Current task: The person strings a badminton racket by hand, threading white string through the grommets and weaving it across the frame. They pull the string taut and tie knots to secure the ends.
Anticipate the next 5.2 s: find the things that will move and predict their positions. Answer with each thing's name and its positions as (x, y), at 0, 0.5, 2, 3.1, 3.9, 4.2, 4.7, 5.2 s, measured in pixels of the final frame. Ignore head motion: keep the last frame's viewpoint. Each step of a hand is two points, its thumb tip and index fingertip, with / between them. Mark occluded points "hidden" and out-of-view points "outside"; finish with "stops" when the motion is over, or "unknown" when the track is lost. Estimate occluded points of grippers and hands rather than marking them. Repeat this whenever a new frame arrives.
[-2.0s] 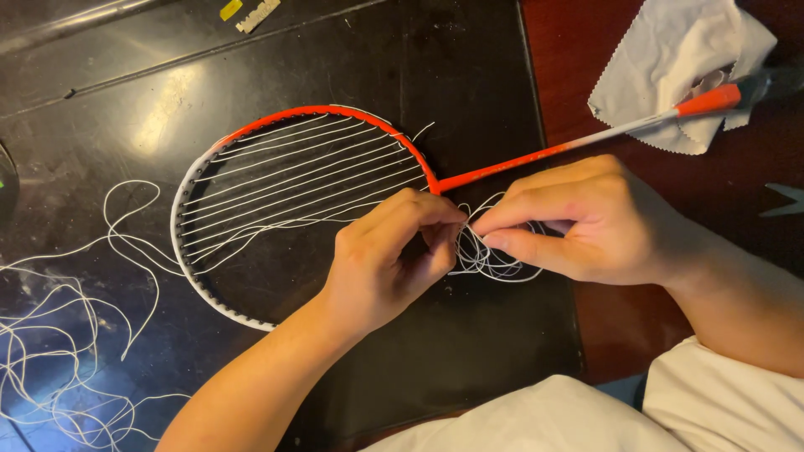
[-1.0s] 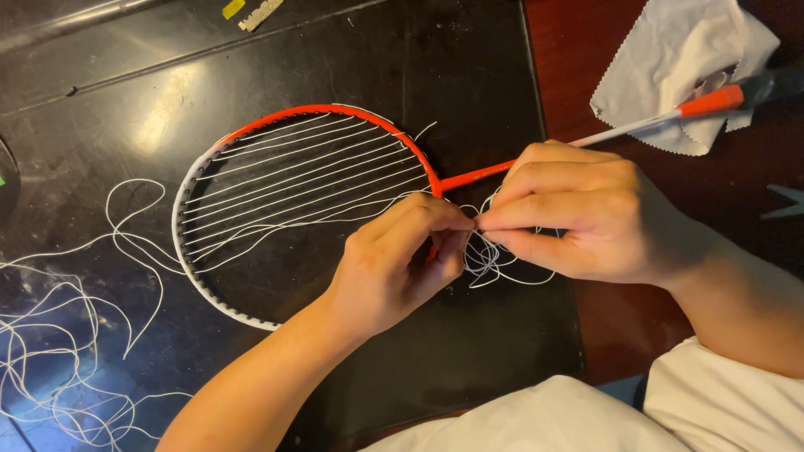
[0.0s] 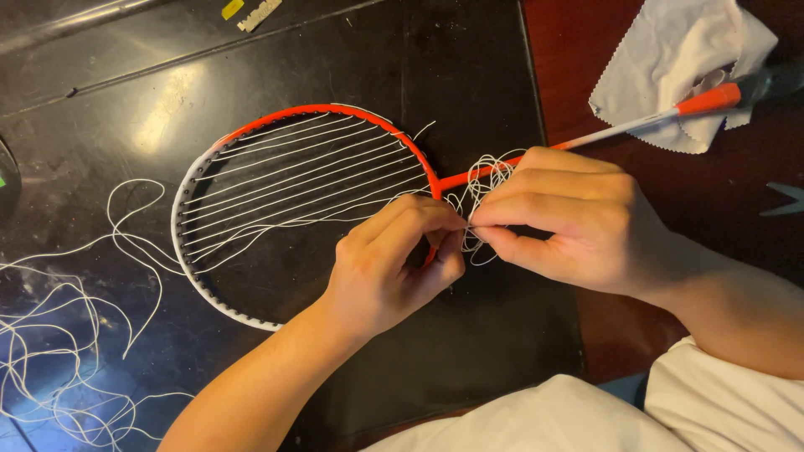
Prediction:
white racket string: (481, 203) (486, 204) (480, 212) (468, 218) (464, 225) (462, 212) (457, 241) (497, 222)
left hand: (454, 237)/(454, 223) (461, 239)/(458, 225) (455, 230)/(459, 214) (443, 219)/(444, 209) (430, 210)/(432, 197) (399, 189)/(410, 219) (390, 196)/(400, 247) (397, 215)/(391, 247)
right hand: (486, 228)/(489, 214) (493, 220)/(496, 214) (485, 230)/(482, 217) (494, 220)/(498, 208) (520, 232)/(524, 224) (517, 219)/(516, 214) (506, 249)/(512, 238) (516, 203)/(534, 191)

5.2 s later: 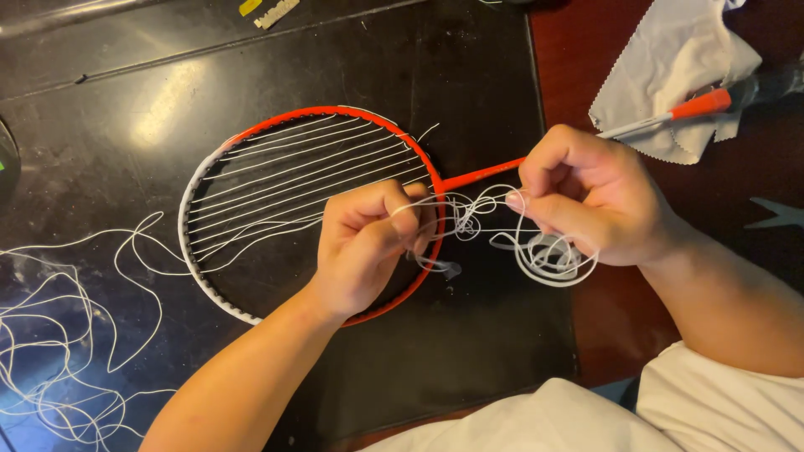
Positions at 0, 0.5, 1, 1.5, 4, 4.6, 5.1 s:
white racket string: (502, 226) (478, 217) (480, 212) (513, 180) (525, 237) (511, 234) (489, 223)
left hand: (406, 214)/(398, 246) (418, 254)/(405, 275) (411, 230)/(410, 250) (424, 227)/(437, 201) outside (488, 233)/(500, 200) (457, 209)/(457, 206)
right hand: (521, 209)/(539, 198) (503, 215)/(489, 184) (489, 251)/(474, 135) (534, 199)/(537, 111) (568, 194)/(525, 111) (575, 198)/(523, 139) (554, 216)/(514, 194)

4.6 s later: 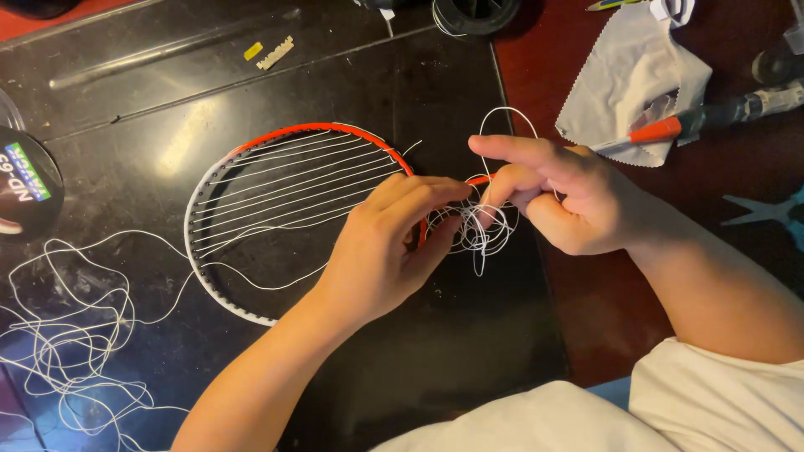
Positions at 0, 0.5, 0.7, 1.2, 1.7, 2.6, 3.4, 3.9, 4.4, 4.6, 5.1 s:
white racket string: (477, 226) (459, 219) (418, 241) (449, 254) (451, 234) (453, 198) (448, 173) (479, 175) (460, 223) (460, 226) (454, 202)
left hand: (456, 225)/(461, 194) (428, 206)/(427, 203) (391, 215)/(385, 224) (442, 209)/(445, 203) (442, 211)/(428, 222) (428, 212)/(393, 223) (409, 193)/(384, 201) (409, 207)/(368, 224) (420, 208)/(407, 199) (420, 209)/(424, 194) (451, 226)/(446, 207)
right hand: (536, 195)/(479, 143) (519, 212)/(481, 193) (497, 204)/(496, 191) (492, 209)/(488, 199) (712, 67)/(693, 87) (712, 50)/(710, 56) unknown

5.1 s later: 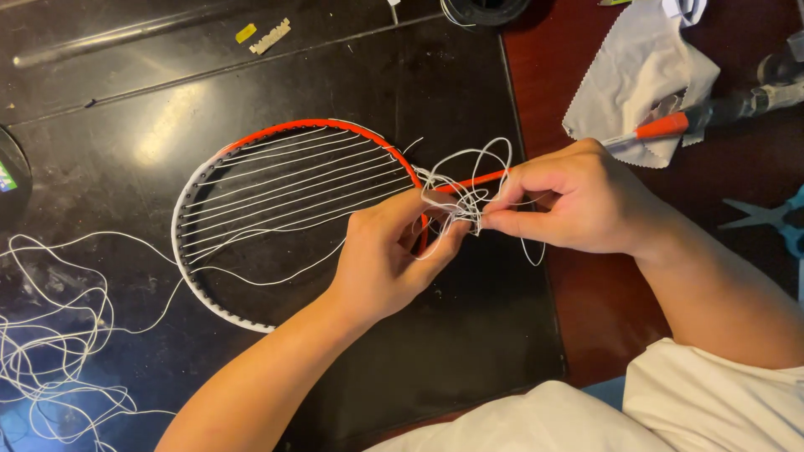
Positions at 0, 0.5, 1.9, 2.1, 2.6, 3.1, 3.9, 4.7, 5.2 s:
white racket string: (465, 203) (500, 184) (457, 200) (457, 206) (475, 198) (464, 201) (457, 210) (479, 234) (475, 222)
left hand: (462, 229)/(457, 209) (432, 210)/(433, 205) (443, 221)/(443, 204) (445, 227)/(438, 209) (442, 228)/(443, 215) (451, 234)/(435, 231) (451, 234)/(445, 223) (442, 225)/(445, 231) (438, 221)/(443, 226)
right hand: (497, 222)/(501, 209) (581, 186)/(587, 177) (501, 245)/(515, 238) (509, 242)/(525, 239) (604, 100)/(577, 121) (516, 263)/(523, 237) (489, 222)/(494, 214) (530, 244)/(530, 238) (588, 199)/(589, 189)

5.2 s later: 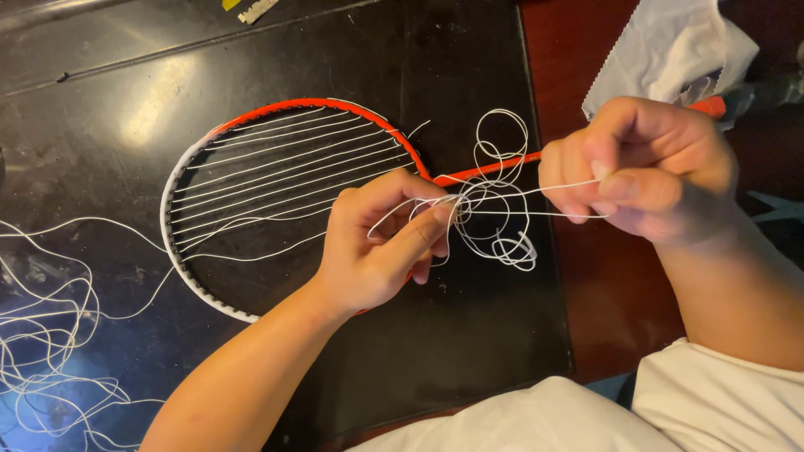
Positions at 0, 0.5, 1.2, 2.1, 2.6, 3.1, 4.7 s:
white racket string: (484, 213) (476, 194) (476, 200) (493, 206) (480, 215) (619, 162) (483, 177)
left hand: (444, 212)/(449, 217) (426, 201)/(424, 207) (447, 227)/(441, 222) (446, 232)/(426, 266) (385, 329)/(422, 219) (447, 270)/(418, 250) outside
right hand: (610, 189)/(611, 178) (729, 109)/(716, 98) (578, 154)/(577, 133) (648, 91)/(632, 107) (524, 223)/(519, 201) (764, 33)/(738, 78) (555, 140)/(540, 148)

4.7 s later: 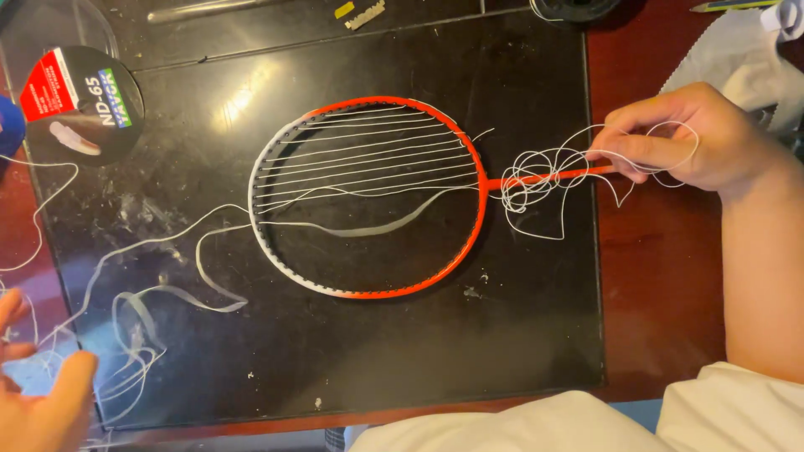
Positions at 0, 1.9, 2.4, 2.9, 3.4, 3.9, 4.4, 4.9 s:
white racket string: (538, 178) (563, 168) (554, 162) (549, 167) (565, 183) (566, 190) (498, 211) (478, 209)
right hand: (613, 150)/(597, 157) (615, 143)/(602, 143) (618, 144)/(603, 140) (609, 140)/(599, 141) (601, 140)/(598, 143) (606, 148)/(608, 149) (606, 152)/(590, 152) (512, 223)/(513, 203)

